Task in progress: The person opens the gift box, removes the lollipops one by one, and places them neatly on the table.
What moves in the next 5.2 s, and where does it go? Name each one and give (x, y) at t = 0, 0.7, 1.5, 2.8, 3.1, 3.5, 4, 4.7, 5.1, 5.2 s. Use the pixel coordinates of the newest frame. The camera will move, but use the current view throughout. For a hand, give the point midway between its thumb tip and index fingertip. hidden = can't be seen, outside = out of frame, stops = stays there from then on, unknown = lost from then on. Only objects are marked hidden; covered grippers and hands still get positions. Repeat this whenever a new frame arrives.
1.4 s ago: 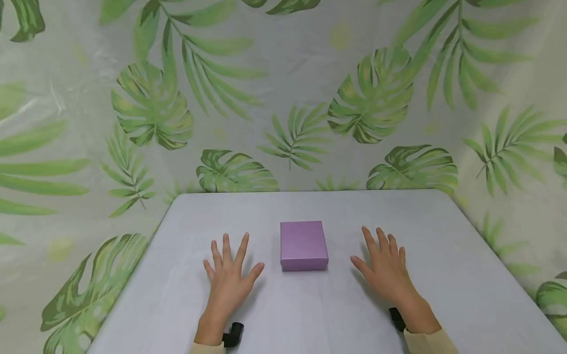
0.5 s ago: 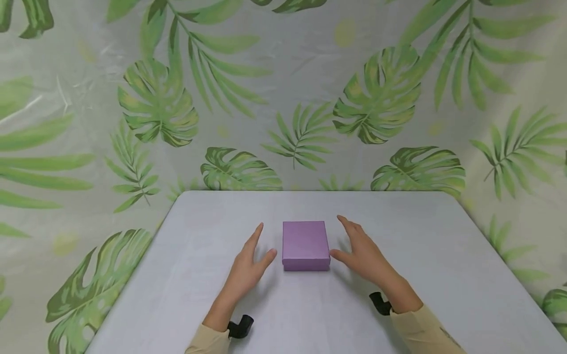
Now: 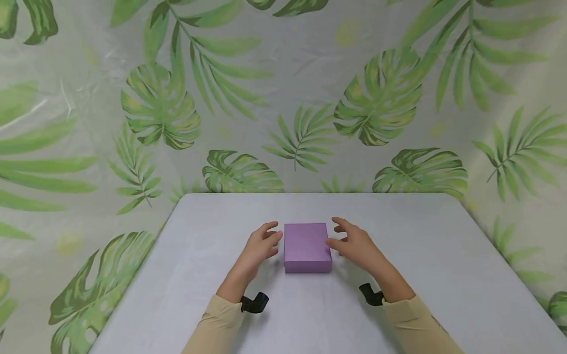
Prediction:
purple gift box lid: (307, 244) (306, 244) (307, 243) (300, 233) (293, 230) (283, 225) (263, 232) (237, 242) (224, 246) (220, 247)
left hand: (283, 226) (290, 237) (290, 235) (284, 221) (278, 217) (262, 213) (242, 230) (216, 249) (201, 252) (197, 252)
right hand: (332, 228) (329, 236) (329, 234) (325, 222) (319, 222) (313, 223) (295, 228) (268, 236) (253, 243) (247, 246)

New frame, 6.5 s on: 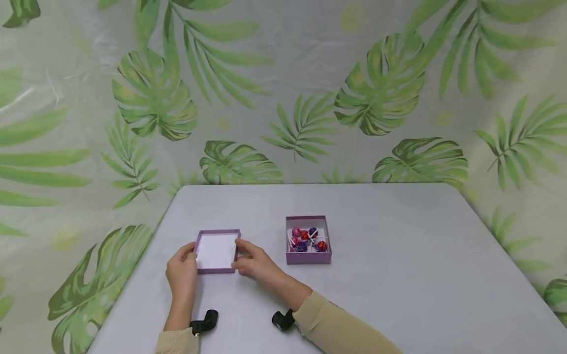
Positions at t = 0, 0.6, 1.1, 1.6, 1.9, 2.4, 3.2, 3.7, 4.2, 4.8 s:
left hand: (200, 247) (200, 246) (201, 246) (210, 234) (238, 230) (275, 230) (288, 236) stops
right hand: (238, 251) (240, 249) (242, 247) (262, 226) (281, 217) (306, 216) (318, 228) (318, 230) (318, 232) (312, 234)

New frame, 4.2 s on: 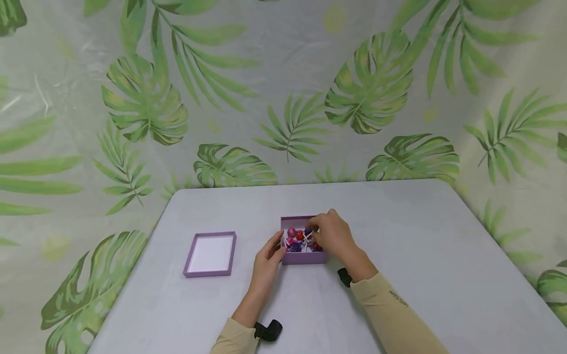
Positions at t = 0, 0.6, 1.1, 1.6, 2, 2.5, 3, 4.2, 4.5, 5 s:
purple lollipop: (298, 246) (298, 245) (301, 239) (308, 230) (316, 224) (327, 219) (333, 223) (333, 229) stops
right hand: (313, 231) (307, 234) (310, 227) (320, 220) (328, 215) (339, 210) (344, 213) (351, 225) (352, 228) (353, 219)

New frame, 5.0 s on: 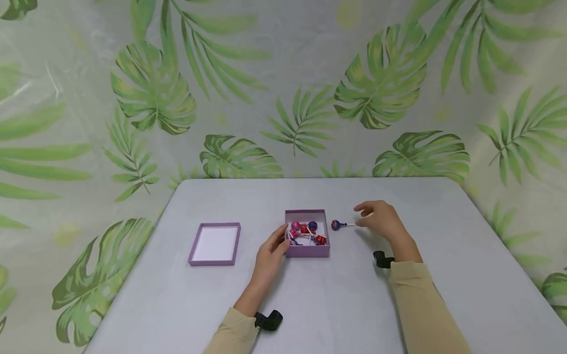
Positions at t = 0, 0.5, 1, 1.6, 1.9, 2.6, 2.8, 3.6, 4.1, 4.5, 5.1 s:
purple lollipop: (314, 241) (314, 241) hidden hidden hidden (321, 241) (322, 240) (323, 240) (321, 239) (323, 232) (334, 225)
right hand: (358, 215) (331, 204) (311, 219) (309, 223) (309, 224) (315, 226) (318, 227) (322, 231) (325, 223) (330, 217) (342, 211)

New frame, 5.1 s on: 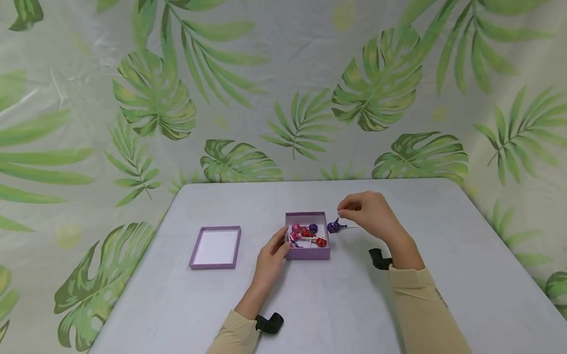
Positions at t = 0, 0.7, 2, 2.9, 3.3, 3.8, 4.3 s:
purple lollipop: (333, 226) (339, 233) stops
right hand: (341, 213) (346, 218) (361, 229) (359, 235) (361, 234) (360, 221) (346, 215)

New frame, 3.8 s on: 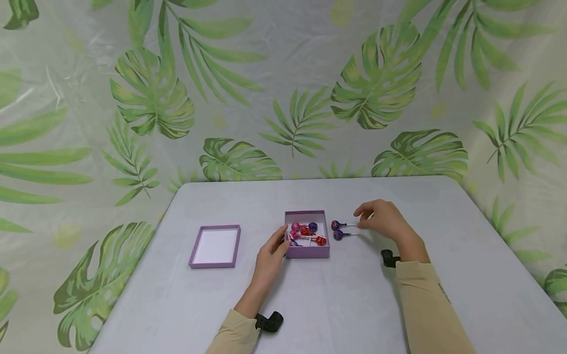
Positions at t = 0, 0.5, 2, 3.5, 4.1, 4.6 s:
right hand: (359, 219) (345, 214) (300, 228) (300, 232) (306, 234) (308, 229)

